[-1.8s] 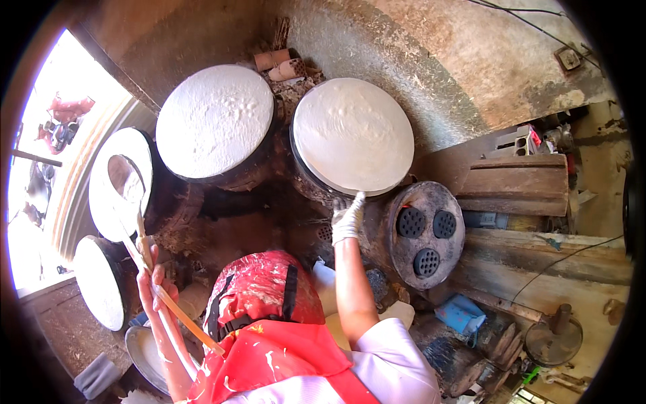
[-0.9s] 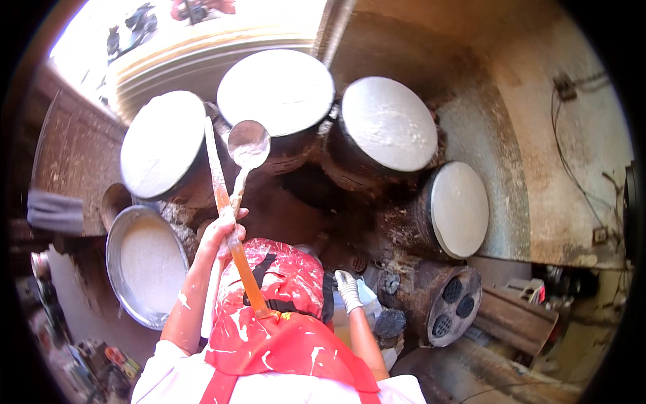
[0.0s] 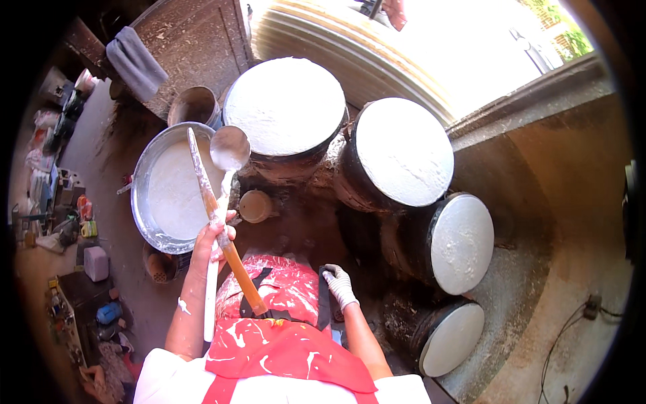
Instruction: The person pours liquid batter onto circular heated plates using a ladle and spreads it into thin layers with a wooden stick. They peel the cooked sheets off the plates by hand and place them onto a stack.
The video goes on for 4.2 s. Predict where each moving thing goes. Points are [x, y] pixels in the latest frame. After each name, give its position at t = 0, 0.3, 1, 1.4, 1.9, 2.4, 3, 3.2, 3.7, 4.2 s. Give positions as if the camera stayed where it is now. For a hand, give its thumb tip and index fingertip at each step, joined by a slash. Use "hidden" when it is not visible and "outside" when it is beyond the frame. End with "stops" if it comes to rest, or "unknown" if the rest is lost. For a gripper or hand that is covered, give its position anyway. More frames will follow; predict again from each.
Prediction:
metal ladle with long white handle: [220, 214] [211, 223] [178, 202] [175, 200] [182, 187] [208, 181] [238, 178] [257, 177] [281, 182] [301, 187]
flat wooden spreading stick: [220, 227] [211, 233] [282, 106] [281, 105] [243, 101] [182, 161] [401, 190] [406, 172] [407, 170] [420, 177]
left hand: [220, 222]/[233, 215] [215, 230]/[225, 221] [174, 201]/[189, 199] [171, 200]/[186, 198] [175, 188]/[192, 188] [198, 183]/[218, 183] [227, 181]/[246, 185] [247, 179]/[265, 183] [272, 183]/[289, 187] [294, 184]/[310, 188]
right hand: [324, 273]/[326, 266] [319, 247]/[319, 237] [293, 142]/[295, 130] [293, 134]/[293, 124] [249, 145]/[252, 132] [199, 224]/[202, 197] [385, 225]/[394, 216] [393, 204]/[400, 191] [394, 213]/[402, 203] [409, 210]/[418, 194]

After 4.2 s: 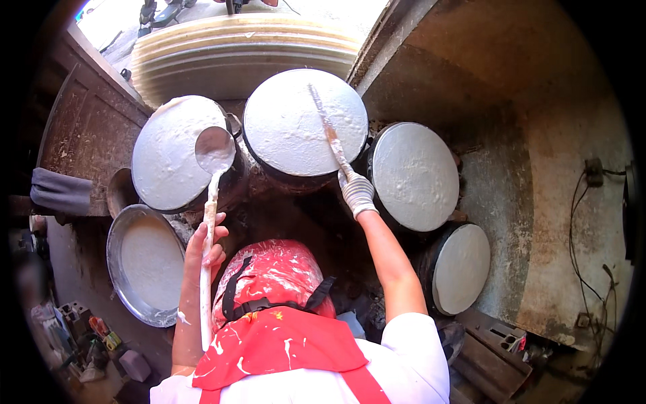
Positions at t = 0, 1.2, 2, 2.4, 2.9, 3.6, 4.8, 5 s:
metal ladle with long white handle: [209, 222] [178, 235] [174, 240] [163, 252] [198, 261] [283, 246] [136, 259] [130, 266]
flat wooden spreading stick: [331, 136] [304, 143] [180, 192] [161, 225] [200, 230] [286, 220] [115, 223] [112, 245]
left hand: [200, 224]/[220, 217] [171, 241]/[189, 233] [168, 226]/[183, 221] [173, 242]/[183, 234] [209, 297]/[203, 293] [184, 379]/[177, 377] [129, 256]/[146, 251] [132, 270]/[141, 260]
right hand: [338, 173]/[339, 153] [315, 183]/[320, 165] [199, 276]/[205, 269] [180, 307]/[187, 293] [214, 319]/[221, 302] [285, 312]/[292, 299] [148, 278]/[155, 291] [137, 280]/[145, 296]

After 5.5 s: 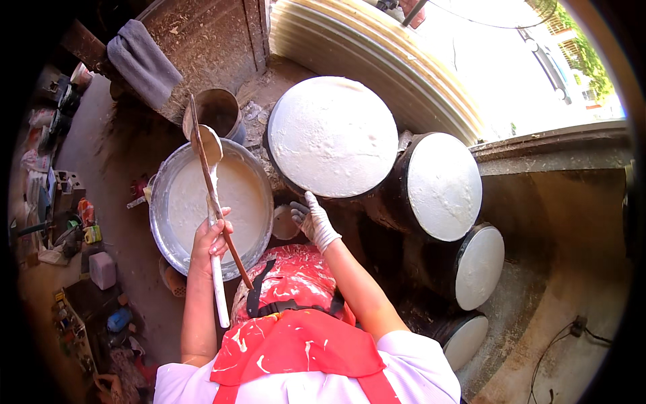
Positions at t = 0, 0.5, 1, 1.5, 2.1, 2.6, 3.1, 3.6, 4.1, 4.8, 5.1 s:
metal ladle with long white handle: [214, 214] [223, 211] [222, 229] [221, 236] [225, 233] [219, 243] [212, 241] [199, 240] [229, 235] [329, 286] [327, 288]
flat wooden spreading stick: [211, 192] [221, 193] [213, 212] [211, 219] [217, 214] [210, 227] [206, 225] [199, 224] [239, 222] [350, 281] [346, 283]
thin round cooked sheet: [333, 136] [333, 136] [327, 140] [328, 141] [332, 139] [336, 135] [336, 135] [292, 226] [390, 351] [326, 353] [329, 351]
left hand: [220, 220]/[228, 211] [229, 220]/[237, 207] [226, 236]/[232, 222] [224, 241]/[230, 227] [227, 238]/[234, 224] [218, 245]/[225, 231] [211, 242]/[220, 231] [201, 241]/[211, 233] [230, 237]/[245, 231] [340, 284]/[348, 282] [337, 287]/[345, 282]
right hand: [306, 194]/[298, 200] [317, 197]/[314, 208] [348, 95]/[352, 79] [350, 91]/[350, 87] [352, 89]/[353, 89] [358, 100]/[354, 100] [356, 98]/[353, 98] [412, 208]/[404, 195] [410, 346]/[414, 337] [284, 338]/[298, 337] [299, 319]/[310, 322]

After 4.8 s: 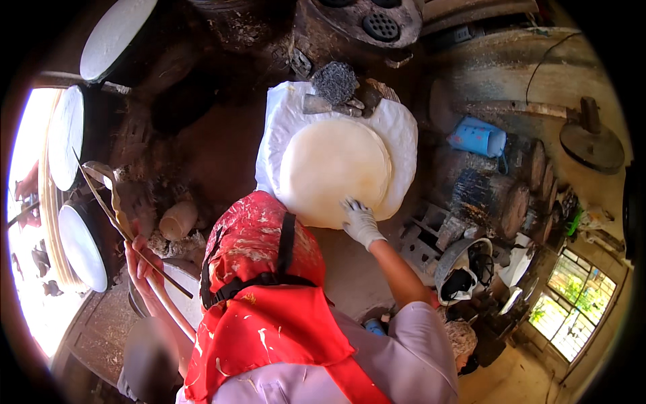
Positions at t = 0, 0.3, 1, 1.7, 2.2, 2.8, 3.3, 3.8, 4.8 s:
metal ladle with long white handle: [136, 252] [135, 256] [151, 309] [146, 315] [138, 291] [163, 315] [167, 328] [171, 318] [217, 276]
flat wooden spreading stick: [123, 232] [125, 238] [142, 302] [139, 314] [130, 287] [94, 188] [84, 174] [119, 184] [166, 269]
thin round cooked sheet: [333, 173] [334, 166] [226, 240] hidden hidden hidden hidden hidden hidden
left hand: [125, 246]/[135, 223] [127, 250]/[136, 227] [149, 308]/[151, 296] [146, 316]/[145, 306] [134, 286]/[137, 280] [159, 319]/[160, 306] [164, 332]/[165, 319] [170, 322]/[170, 310] [213, 275]/[219, 275]
right hand: [344, 220]/[343, 198] [322, 195]/[328, 177] [178, 162]/[184, 150] [116, 168]/[121, 166] [131, 264]/[137, 261] [105, 183]/[106, 176] [95, 175]/[94, 166] [119, 182]/[125, 167] [164, 260]/[166, 254]

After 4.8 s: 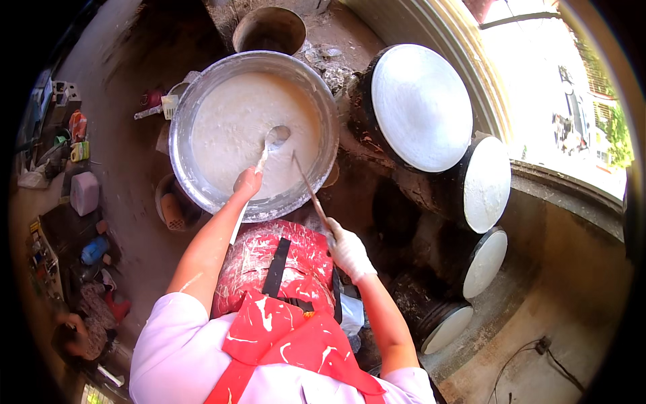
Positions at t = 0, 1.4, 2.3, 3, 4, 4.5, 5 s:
metal ladle with long white handle: [255, 174] [198, 190] [416, 161] [432, 132] [403, 98] [374, 95] [361, 108]
flat wooden spreading stick: [315, 200] [283, 176] [433, 202] [433, 185] [442, 153] [452, 154] [434, 127]
left hand: [260, 172]/[255, 173] [203, 190]/[207, 193] [427, 160]/[428, 157] [423, 140]/[439, 126] [401, 106]/[409, 85] [373, 104]/[374, 81] [370, 113]/[367, 95]
right hand: [331, 239]/[331, 225] [317, 281]/[319, 260] [400, 265]/[417, 252] [394, 229]/[411, 222] [409, 176]/[419, 174] [420, 174]/[429, 172] [416, 167]/[419, 161]

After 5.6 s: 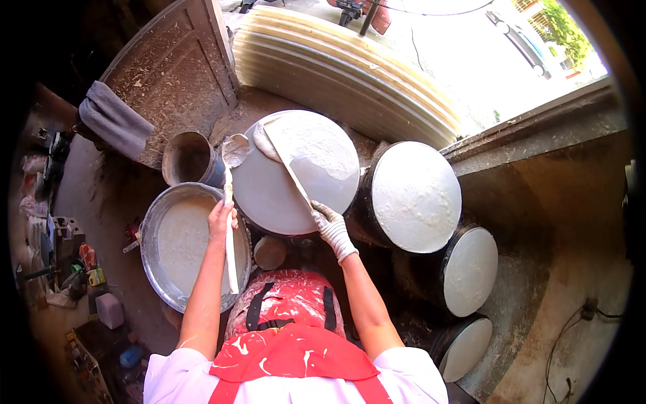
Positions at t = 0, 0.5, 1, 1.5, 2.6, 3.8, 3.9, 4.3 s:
metal ladle with long white handle: [228, 202] [218, 215] [211, 226] [206, 225] [226, 260] [196, 274] [197, 274] [214, 272]
flat wooden spreading stick: [290, 172] [306, 164] [304, 163] [303, 173] [322, 221] [294, 231] [298, 232] [308, 232]
left hand: [232, 202]/[232, 201] [220, 216]/[223, 215] [211, 228]/[214, 227] [207, 225]/[209, 225] [230, 265]/[232, 251] [195, 281]/[201, 268] [196, 281]/[203, 268] [210, 282]/[220, 269]
right hand: [316, 211]/[315, 203] [335, 201]/[334, 191] [343, 191]/[339, 183] [348, 193]/[344, 187] [324, 272]/[327, 263] [302, 270]/[296, 277] [306, 270]/[299, 277] [328, 267]/[322, 273]

